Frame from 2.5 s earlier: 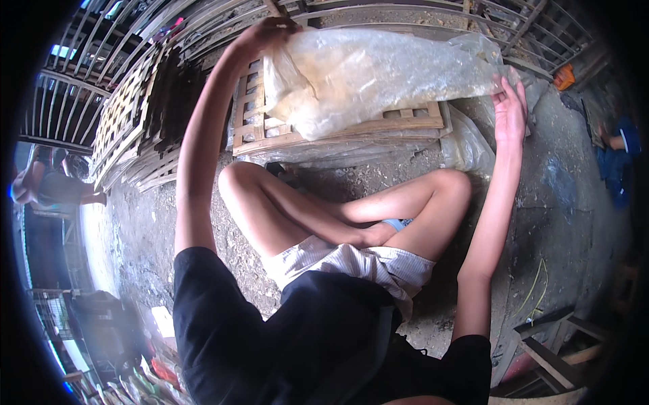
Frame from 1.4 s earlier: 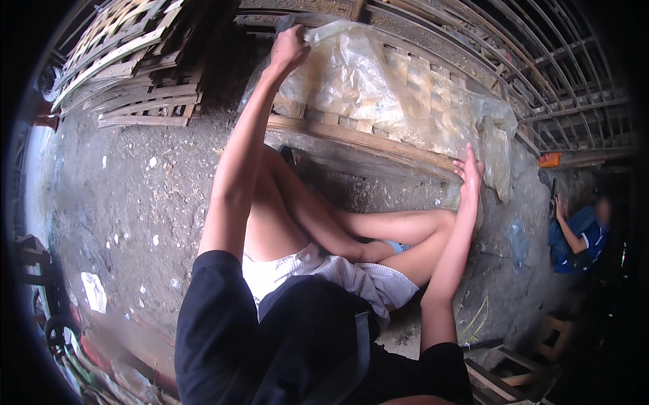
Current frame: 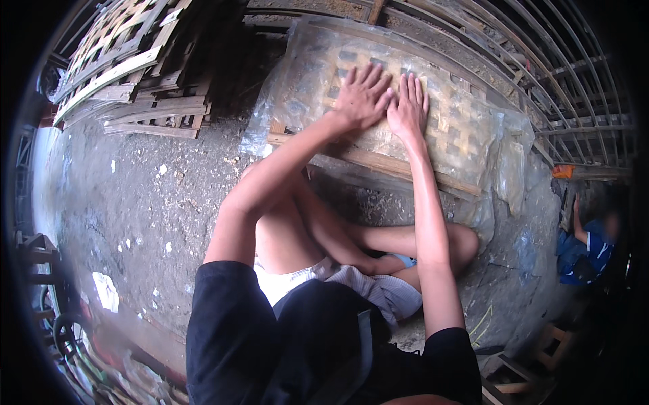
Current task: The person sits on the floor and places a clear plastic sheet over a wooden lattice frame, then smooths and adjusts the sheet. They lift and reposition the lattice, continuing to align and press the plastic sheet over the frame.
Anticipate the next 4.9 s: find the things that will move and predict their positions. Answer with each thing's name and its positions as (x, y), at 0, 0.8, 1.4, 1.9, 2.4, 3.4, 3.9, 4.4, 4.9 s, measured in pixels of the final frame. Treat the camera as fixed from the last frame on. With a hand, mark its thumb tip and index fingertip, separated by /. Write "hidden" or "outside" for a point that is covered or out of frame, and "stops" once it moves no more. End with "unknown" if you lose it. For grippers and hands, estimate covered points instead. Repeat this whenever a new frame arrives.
clear plastic sheet: (390, 103) (407, 107) (397, 103) (384, 98) (391, 100) (395, 104) (391, 112) (394, 104) (388, 98)
left hand: (394, 92)/(395, 66) (390, 98)/(388, 72) (382, 100)/(379, 73) (368, 94)/(364, 68) (398, 107)/(402, 80) (290, 74)/(269, 57) (371, 105)/(374, 79) stops
right hand: (400, 91)/(413, 74) (500, 134)/(507, 136) (470, 96)/(480, 89) (453, 109)/(466, 101) (400, 112)/(412, 90) (492, 153)/(506, 155) (478, 172)/(489, 168) (411, 108)/(417, 87) (436, 99)/(444, 87)

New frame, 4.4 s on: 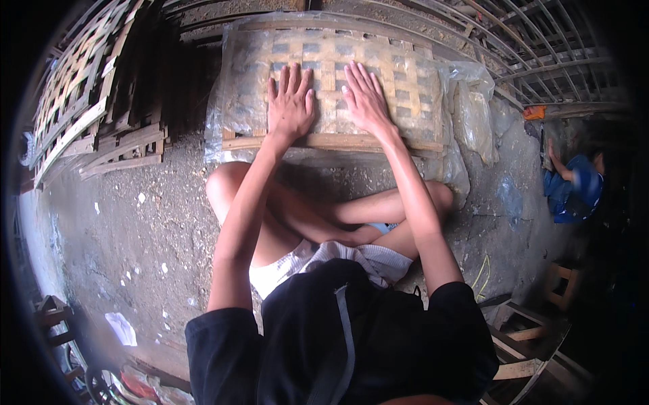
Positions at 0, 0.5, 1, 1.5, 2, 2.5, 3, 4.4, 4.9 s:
clear plastic sheet: (333, 86) (326, 82) (320, 79) (330, 82) (331, 85) (329, 91) (334, 92) (327, 86) (327, 89)
left hand: (309, 93)/(306, 68) (312, 95)/(305, 70) (323, 86)/(314, 61) (252, 50)/(239, 35) (230, 84)/(217, 74) (301, 90)/(296, 66) (295, 96)/(278, 70) unknown
right hand: (350, 85)/(353, 64) (374, 70)/(382, 56) (367, 81)/(381, 65) (354, 85)/(368, 65) (350, 82)/(364, 62) unknown

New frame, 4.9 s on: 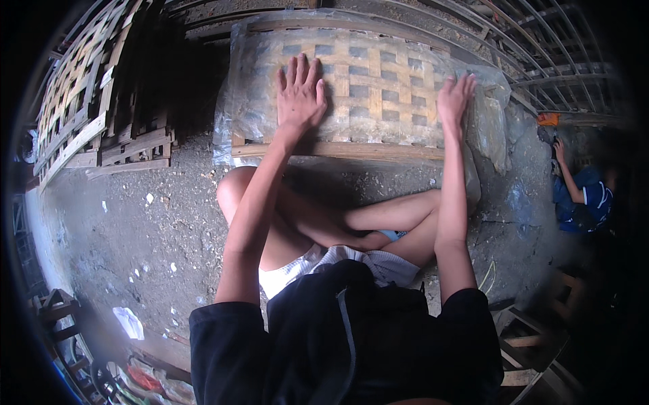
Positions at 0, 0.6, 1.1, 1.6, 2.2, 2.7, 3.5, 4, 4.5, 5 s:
clear plastic sheet: (347, 89) (349, 92) (361, 96) (365, 98) (368, 87) (355, 81) (338, 86) (332, 88) (330, 87) (346, 84)
right hand: (449, 76)/(465, 72) (423, 89)/(439, 77) (479, 117)/(491, 122) (323, 65)/(337, 43) (448, 103)/(466, 99) (392, 88)/(409, 71) (397, 91)/(414, 73) unknown

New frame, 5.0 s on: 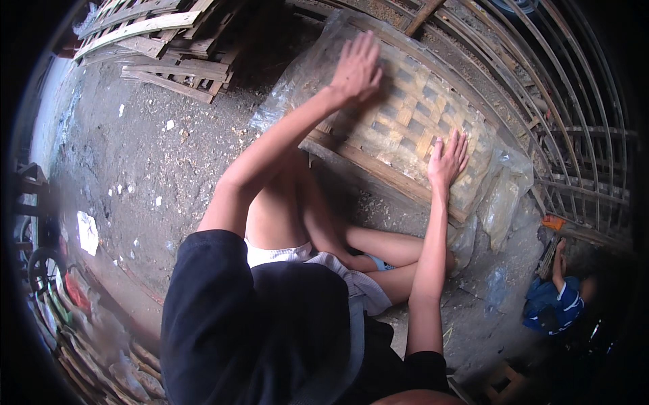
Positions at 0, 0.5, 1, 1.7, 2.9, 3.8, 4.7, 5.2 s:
woven wooden lattice panel: (140, 12) (140, 12) (140, 12) (140, 12) (140, 12) (140, 12) (140, 12) outside
left hand: (380, 69)/(377, 43) (320, 53)/(312, 33) (343, 60)/(341, 39) (377, 98)/(383, 72) (380, 101)/(386, 74) (366, 90)/(360, 66) (342, 72)/(352, 51) (160, 19)/outside
right hand: (439, 139)/(458, 129) (438, 136)/(456, 127) (439, 138)/(457, 127) (481, 174)/(490, 172) (498, 164)/(503, 170) (339, 331)/(337, 325) (299, 206)/(310, 198) (366, 229)/(360, 228)

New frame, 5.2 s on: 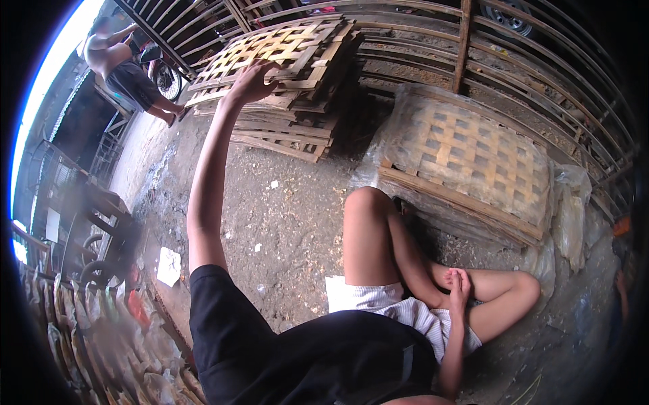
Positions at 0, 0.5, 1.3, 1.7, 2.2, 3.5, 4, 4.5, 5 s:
woven wooden lattice panel: (264, 56) (265, 53) (213, 46) (119, 115) (167, 209) (494, 212) (496, 179) (467, 142) (473, 144)
left hand: (278, 86)/(280, 66) (295, 88)/(283, 69) (163, 52)/(162, 52) unknown
right hand: (454, 270)/(449, 270) (456, 268)/(450, 269) (456, 267)/(450, 267) (454, 268)/(449, 268) (457, 268)/(452, 266) (564, 171)/(507, 155) (584, 221)/(572, 186) (566, 193)/(550, 169) (556, 176)/(535, 163)

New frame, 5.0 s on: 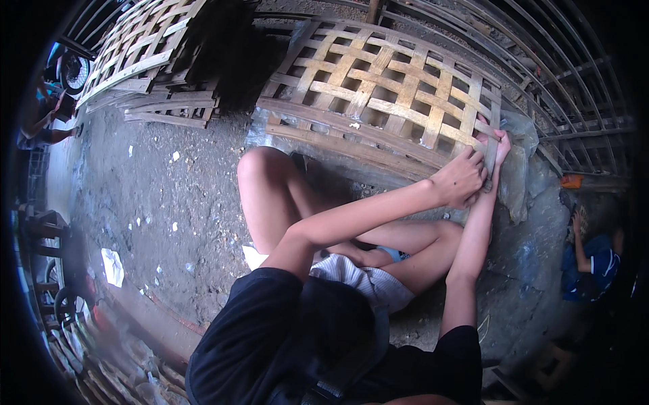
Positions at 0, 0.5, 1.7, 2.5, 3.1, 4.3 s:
woven wooden lattice panel: (390, 86) (379, 92) (382, 87) (383, 90) (380, 97) (380, 97)
left hand: (470, 193)/(471, 178) (311, 66)/(298, 59) (289, 100)/(270, 95) (288, 102)/(273, 102) (300, 92)/(284, 83) (368, 129)/(359, 121)
right hand: (498, 129)/(473, 110) (443, 131)/(450, 121) (474, 148)/(483, 152) (477, 155)/(485, 157) (447, 151)/(458, 148) (467, 311)/(478, 312)

